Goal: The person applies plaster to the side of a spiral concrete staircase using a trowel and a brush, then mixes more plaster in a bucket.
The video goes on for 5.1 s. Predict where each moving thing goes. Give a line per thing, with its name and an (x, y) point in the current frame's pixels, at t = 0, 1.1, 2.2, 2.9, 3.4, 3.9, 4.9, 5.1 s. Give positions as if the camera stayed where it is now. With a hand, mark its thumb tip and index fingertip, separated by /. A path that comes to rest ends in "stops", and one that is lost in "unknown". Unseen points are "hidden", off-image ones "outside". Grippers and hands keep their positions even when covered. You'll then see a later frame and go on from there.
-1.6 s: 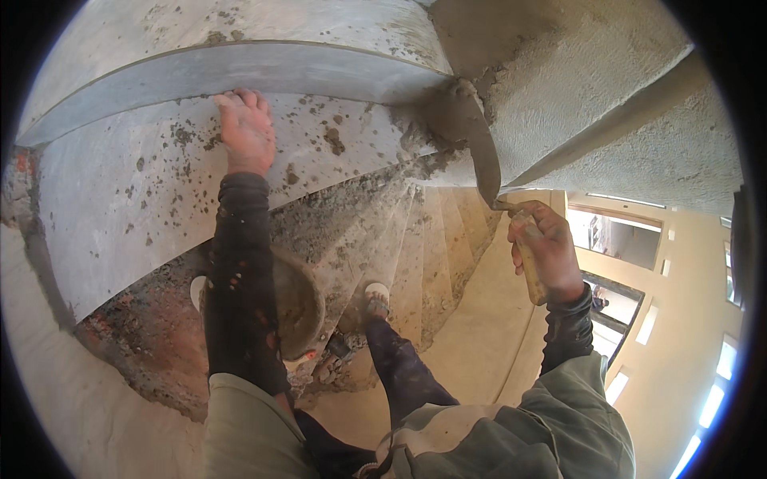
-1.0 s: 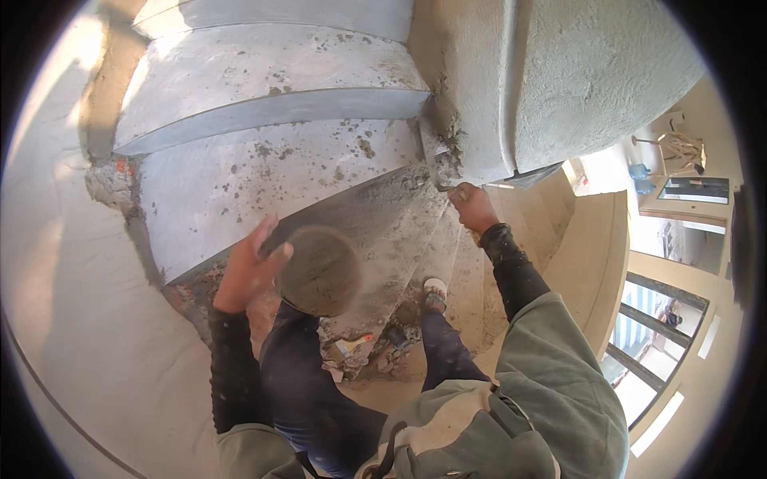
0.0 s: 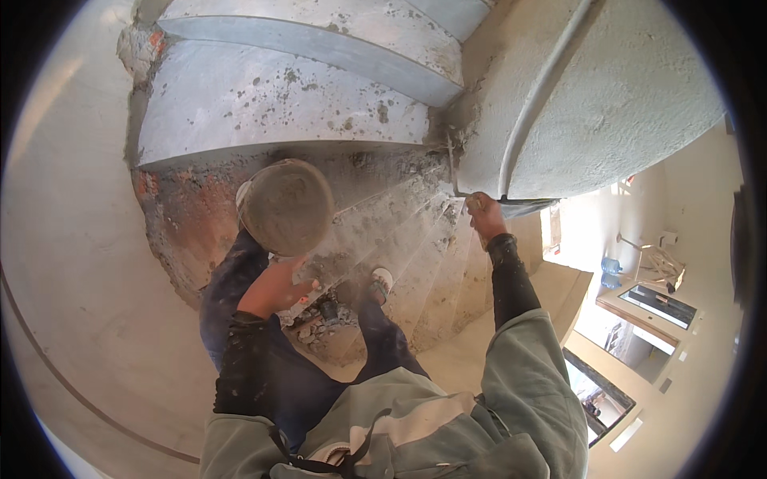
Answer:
metal trowel with wooden handle: (454, 180) (459, 164) (410, 183) (286, 237) (440, 193) (448, 187) (370, 204) (395, 206)
left hand: (310, 285)/(301, 258) (299, 294)/(289, 267) (290, 272)/(272, 254) (252, 221)/(246, 219) (250, 232)/(245, 226) (246, 218)/(244, 213) (221, 219)/(239, 221) (220, 220)/(238, 222)
right hand: (469, 201)/(469, 202) (478, 182)/(482, 184) (397, 228)/(416, 224) (312, 246)/(316, 245) (431, 220)/(439, 218) (432, 210)/(436, 213) (357, 235)/(363, 233) (380, 234)/(387, 232)

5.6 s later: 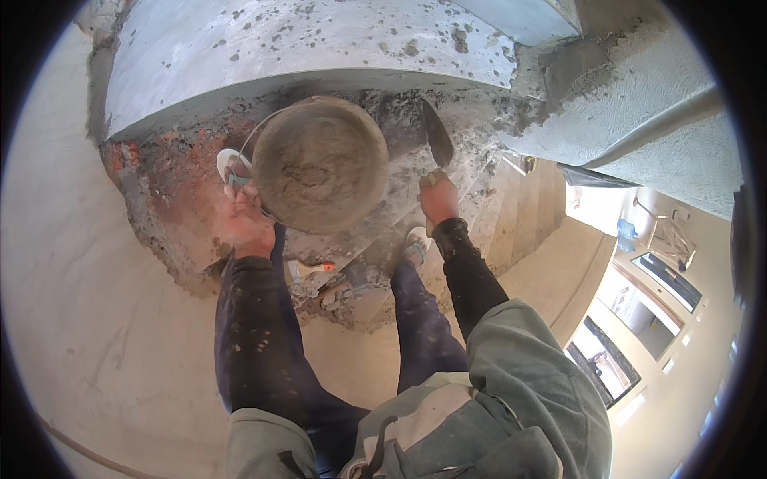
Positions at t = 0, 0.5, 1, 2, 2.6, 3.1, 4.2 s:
metal trowel with wooden handle: (440, 147) (422, 116) (438, 139) (330, 211) (332, 239) (410, 180) (242, 163)
round plaster bucket with wire handle: (320, 165) (319, 166) (311, 168) (316, 179) (298, 197) (233, 244) (200, 255)
left hand: (221, 190)/(251, 185) (222, 195)/(250, 189) (236, 187)/(257, 190) (255, 206)/(275, 207) (227, 236)/(248, 241) (182, 276)/(198, 260) (161, 284)/(180, 280)
right hand: (428, 180)/(436, 178) (423, 129)/(426, 120) (452, 169)/(463, 160) (359, 250)/(361, 234) (369, 278)/(370, 262) (426, 207)/(435, 200) (260, 198)/(267, 182)

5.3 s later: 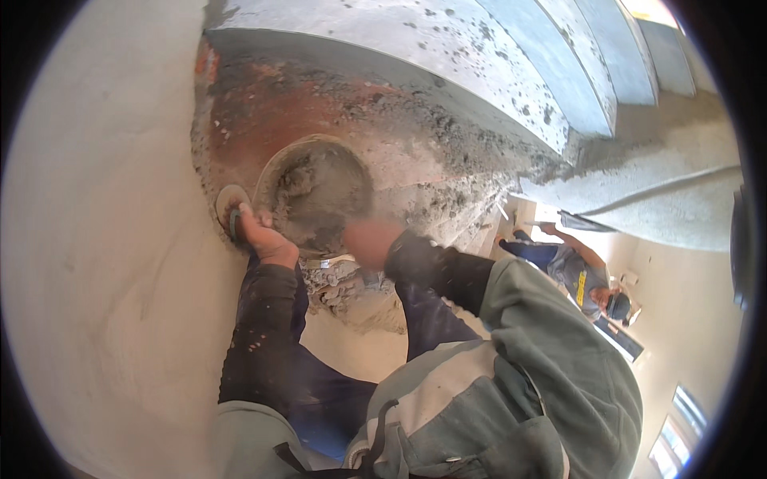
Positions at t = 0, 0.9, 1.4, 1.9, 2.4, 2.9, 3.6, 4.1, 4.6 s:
metal trowel with wooden handle: (324, 228) (335, 220) (332, 224) (344, 213) (360, 215) (420, 199) (532, 135) outside (485, 69)
round plaster bucket with wire handle: (315, 196) (324, 185) (322, 189) (322, 183) (348, 177) (424, 158) (435, 139) stops
left hand: (238, 203)/(261, 219) (239, 195)/(256, 206) (250, 198)/(263, 205) (265, 193)/(269, 211) (324, 215)/(322, 216) (389, 192)/(379, 185) (401, 285)/(396, 250) (398, 196)/(389, 180) (401, 188)/(382, 166)
right hand: (361, 236)/(365, 237) (352, 249)/(355, 251) (370, 248)/(370, 246) (385, 235)/(386, 232) (374, 239)/(380, 237) (432, 234)/(433, 234) (508, 173)/(504, 159) outside (480, 110)/(481, 110)

